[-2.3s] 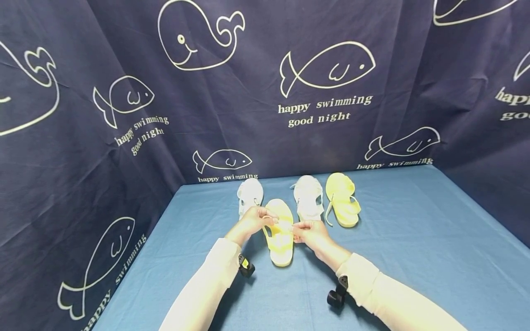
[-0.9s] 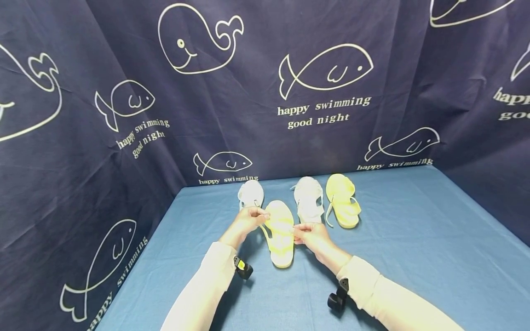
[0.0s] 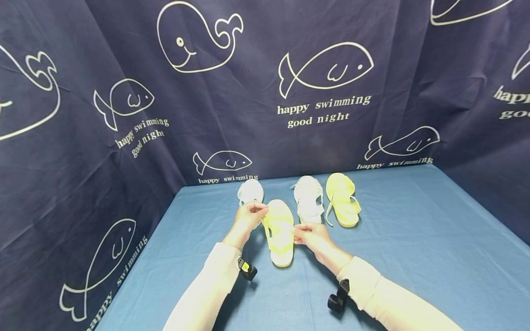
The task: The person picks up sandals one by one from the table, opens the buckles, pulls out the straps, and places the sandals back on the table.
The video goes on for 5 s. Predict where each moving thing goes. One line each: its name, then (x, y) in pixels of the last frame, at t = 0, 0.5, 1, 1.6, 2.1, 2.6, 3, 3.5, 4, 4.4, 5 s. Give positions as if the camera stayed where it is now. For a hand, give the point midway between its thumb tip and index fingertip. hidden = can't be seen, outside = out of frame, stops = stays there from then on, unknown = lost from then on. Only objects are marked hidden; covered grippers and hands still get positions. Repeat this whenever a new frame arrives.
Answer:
yellow sandal: (281, 234) (281, 233) (280, 234) (280, 233) (279, 232) (279, 233) (279, 233) (280, 234) (279, 231) (279, 227) (279, 220)
left hand: (273, 210) (278, 209) (277, 208) (272, 213) (265, 220) (265, 229) (267, 236) (276, 244) (277, 242) (278, 238) (277, 230)
right hand: (297, 230) (297, 230) (297, 230) (295, 230) (293, 230) (296, 229) (299, 236) (297, 243) (293, 241) (293, 238) (292, 229)

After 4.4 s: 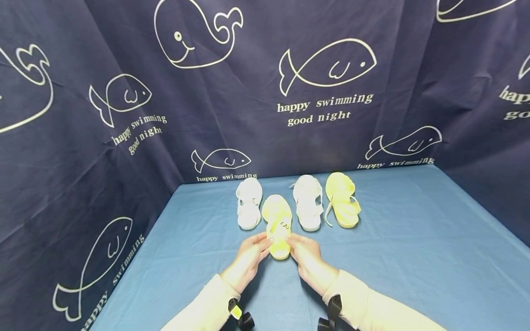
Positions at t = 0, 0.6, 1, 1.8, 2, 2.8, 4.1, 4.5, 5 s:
yellow sandal: (278, 227) (278, 219) (278, 216) (278, 209) (278, 207) stops
left hand: (277, 238) (276, 230) (276, 225) (279, 216) (278, 215) (275, 210) (263, 202) (252, 201) (243, 204)
right hand: (292, 238) (291, 229) (291, 224) (294, 215) (293, 214) (294, 212) (277, 201) (271, 204) (267, 207)

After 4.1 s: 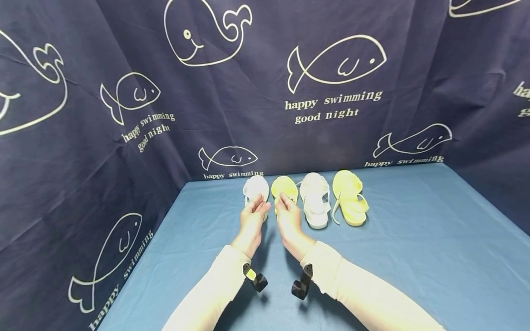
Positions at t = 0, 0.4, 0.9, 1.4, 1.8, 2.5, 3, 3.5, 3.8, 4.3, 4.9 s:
white sandal: (257, 196) (257, 196) (257, 196) (257, 196) (256, 201) (255, 202) (255, 206) (254, 210) (254, 213) (254, 218) (255, 226)
left hand: (270, 200) (259, 199) (250, 201) (248, 205) (250, 207) (251, 211) (251, 215) (251, 221) (251, 225) (250, 232) (249, 241)
right hand: (285, 198) (279, 202) (275, 205) (272, 205) (270, 208) (262, 212) (263, 217) (260, 224) (262, 227) (262, 235) (263, 243)

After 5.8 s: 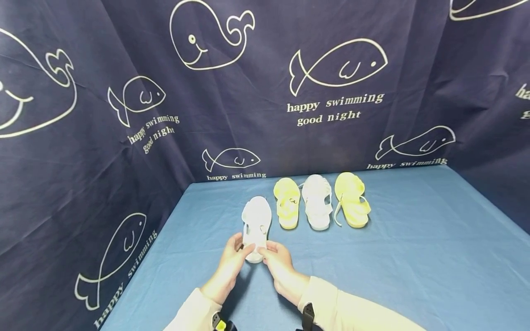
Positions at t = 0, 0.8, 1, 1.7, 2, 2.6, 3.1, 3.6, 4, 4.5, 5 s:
left hand: (252, 240) (268, 227) stops

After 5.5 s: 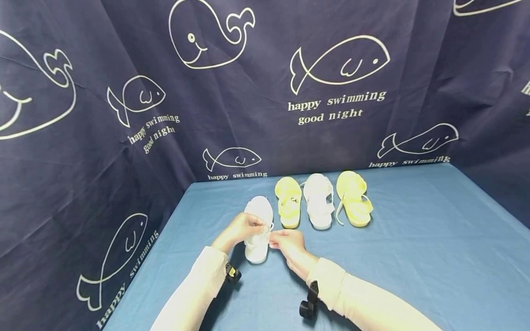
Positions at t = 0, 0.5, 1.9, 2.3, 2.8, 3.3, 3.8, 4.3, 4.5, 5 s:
right hand: (273, 238) (273, 237) (273, 235) (275, 231) (275, 229) (277, 222) (277, 221) (275, 219) stops

